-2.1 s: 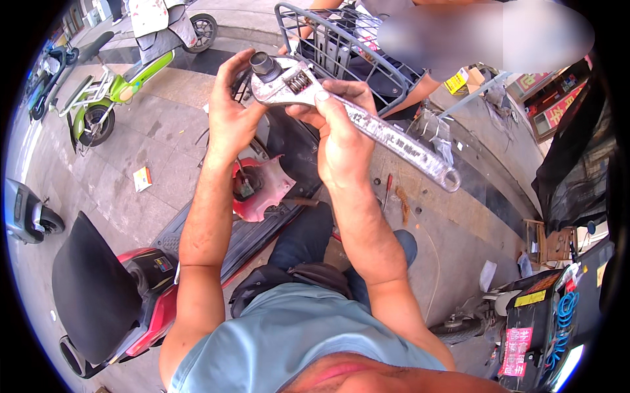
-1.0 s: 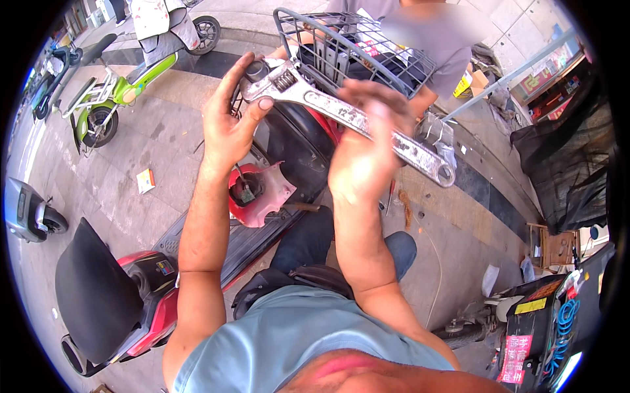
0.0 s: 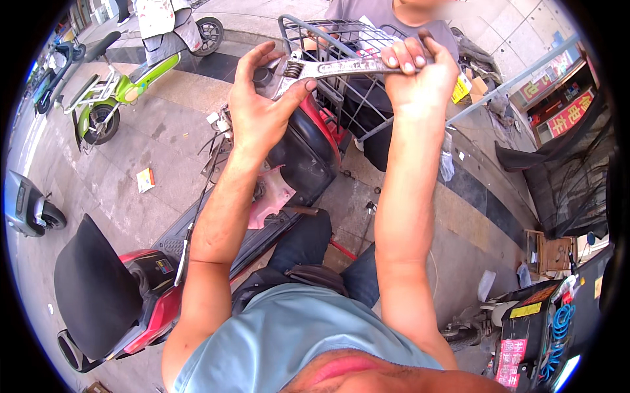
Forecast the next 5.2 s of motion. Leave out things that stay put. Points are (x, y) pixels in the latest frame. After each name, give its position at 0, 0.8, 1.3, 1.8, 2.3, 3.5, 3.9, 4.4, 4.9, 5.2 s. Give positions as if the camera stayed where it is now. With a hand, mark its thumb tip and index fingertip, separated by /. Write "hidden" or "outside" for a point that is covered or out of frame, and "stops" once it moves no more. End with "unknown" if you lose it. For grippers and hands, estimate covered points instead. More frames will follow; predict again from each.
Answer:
large silver adjustable wrench: (345, 67) (241, 54) (222, 135) (382, 257) (352, 240) (346, 238) (343, 233) stops
steel steering stem nut: (267, 79) (270, 93) (274, 86) (265, 84) (250, 84) (246, 84) (245, 83) (245, 81) (243, 80) (252, 77)
left hand: (312, 86)/(267, 44) (261, 109)/(215, 87) (228, 107)/(215, 79) (254, 96)/(274, 69) (261, 68)/(234, 69) (242, 107)/(252, 66) (247, 108)/(253, 66) (251, 112)/(244, 71) (253, 100)/(235, 73) (267, 93)/(244, 79)
right hand: (428, 38)/(418, 28) (194, 14)/(199, 15) (196, 251)/(188, 239) (366, 290)/(359, 295) (344, 244)/(338, 245) (338, 237)/(332, 238) (335, 233)/(331, 233) stops

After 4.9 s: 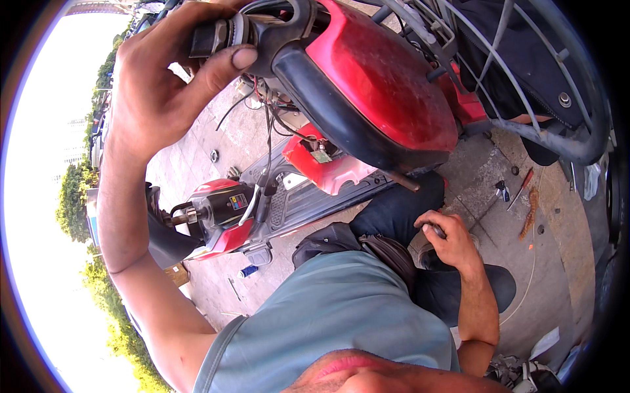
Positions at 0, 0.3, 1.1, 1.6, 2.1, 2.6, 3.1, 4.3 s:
large silver adjustable wrench: (436, 232) (436, 233) (435, 239) (441, 234) (443, 244) (461, 379) (538, 328) outside
steel steering stem nut: (222, 35) (222, 31) (227, 37) (237, 32) (243, 32) (251, 26) (253, 27) (195, 70)
left hand: (244, 63)/(213, 27) (255, 49)/(222, 34) (249, 53)/(240, 9) (231, 48)/(229, 7) (220, 50)/(235, 14) (238, 47)/(232, 6) (234, 45)/(236, 7) (239, 49)/(227, 3)
right hand: (425, 226)/(421, 223) (426, 227)/(420, 225) (425, 233)/(420, 229) (431, 232)/(424, 228) (427, 239)/(417, 231) unknown

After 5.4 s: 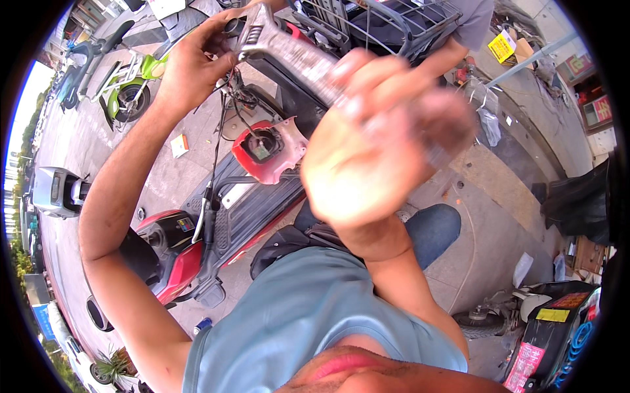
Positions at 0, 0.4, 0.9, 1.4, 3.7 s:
large silver adjustable wrench: (315, 71) (393, 42) hidden hidden (265, 23)
steel steering stem nut: (237, 45) hidden hidden hidden (241, 28)
left hand: (236, 50)/(237, 13) (237, 49)/(233, 18) (239, 44)/(226, 23) (225, 48)/(215, 26) (235, 42)/(230, 28)
right hand: (420, 125)/(443, 113) (508, 40)/(497, 59) unknown

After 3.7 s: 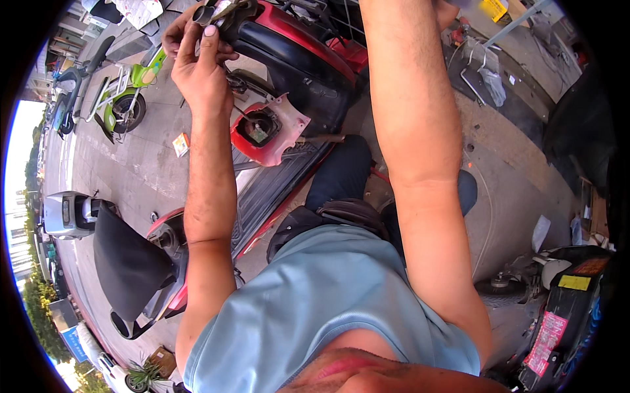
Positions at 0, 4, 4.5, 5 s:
left hand: (209, 30)/(203, 19) (227, 23)/(207, 11) unknown

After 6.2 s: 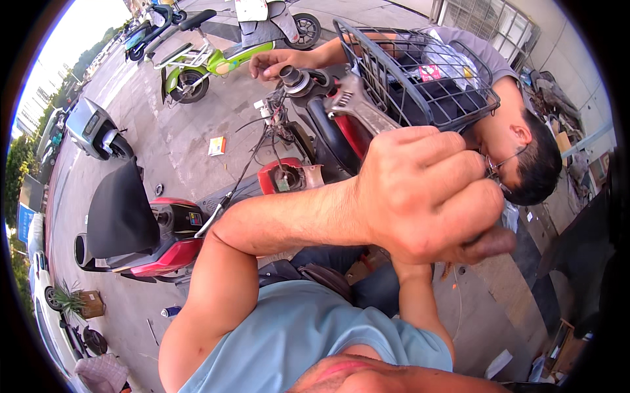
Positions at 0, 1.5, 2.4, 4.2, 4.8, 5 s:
large silver adjustable wrench: (386, 126) (371, 105) (336, 140) (350, 142) (388, 159) (411, 161)
steel steering stem nut: (296, 81) (287, 79) (291, 79) (260, 86) hidden hidden
left hand: (478, 227)/(461, 205) (474, 167)/(465, 160) (380, 231)/(384, 228) (424, 251)/(405, 234) (398, 250)/(385, 211) (411, 231)/(378, 196)
right hand: (371, 172)/(380, 160) (373, 170)/(380, 158) (367, 161)/(373, 149) (299, 86)/(306, 66) (404, 196)/(405, 189) (381, 186)/(391, 174)

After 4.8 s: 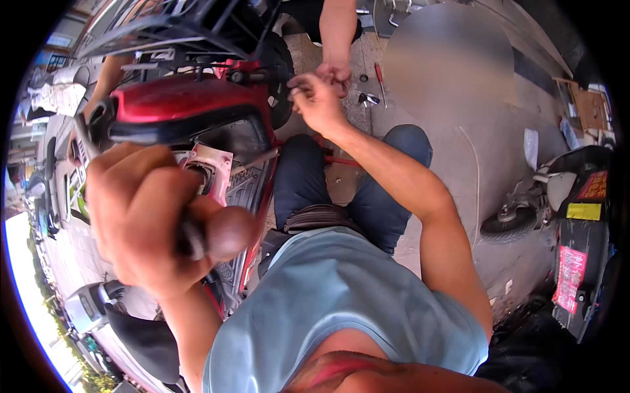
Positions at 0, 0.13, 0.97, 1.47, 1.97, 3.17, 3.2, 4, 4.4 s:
large silver adjustable wrench: (96, 157) (118, 117) (124, 141) (139, 195) (127, 202) (91, 72) (94, 76) (97, 57) (114, 50)
steel steering stem nut: hidden hidden (60, 156) (75, 152) (60, 177) (76, 156) (74, 157) (77, 154) (84, 147)
left hand: (250, 196)/(183, 177) (226, 164)/(170, 168) (288, 110)/(233, 119) (244, 231)/(225, 252) (273, 245)/(234, 265) outside outside unknown
right hand: (294, 86)/(288, 79) (273, 96)/(270, 79) (228, 82)/(223, 68) (245, 88)/(242, 73) (246, 83)/(243, 69) (235, 82)/(233, 67) (235, 82)/(232, 67) (237, 84)/(235, 69) (240, 81)/(238, 65)

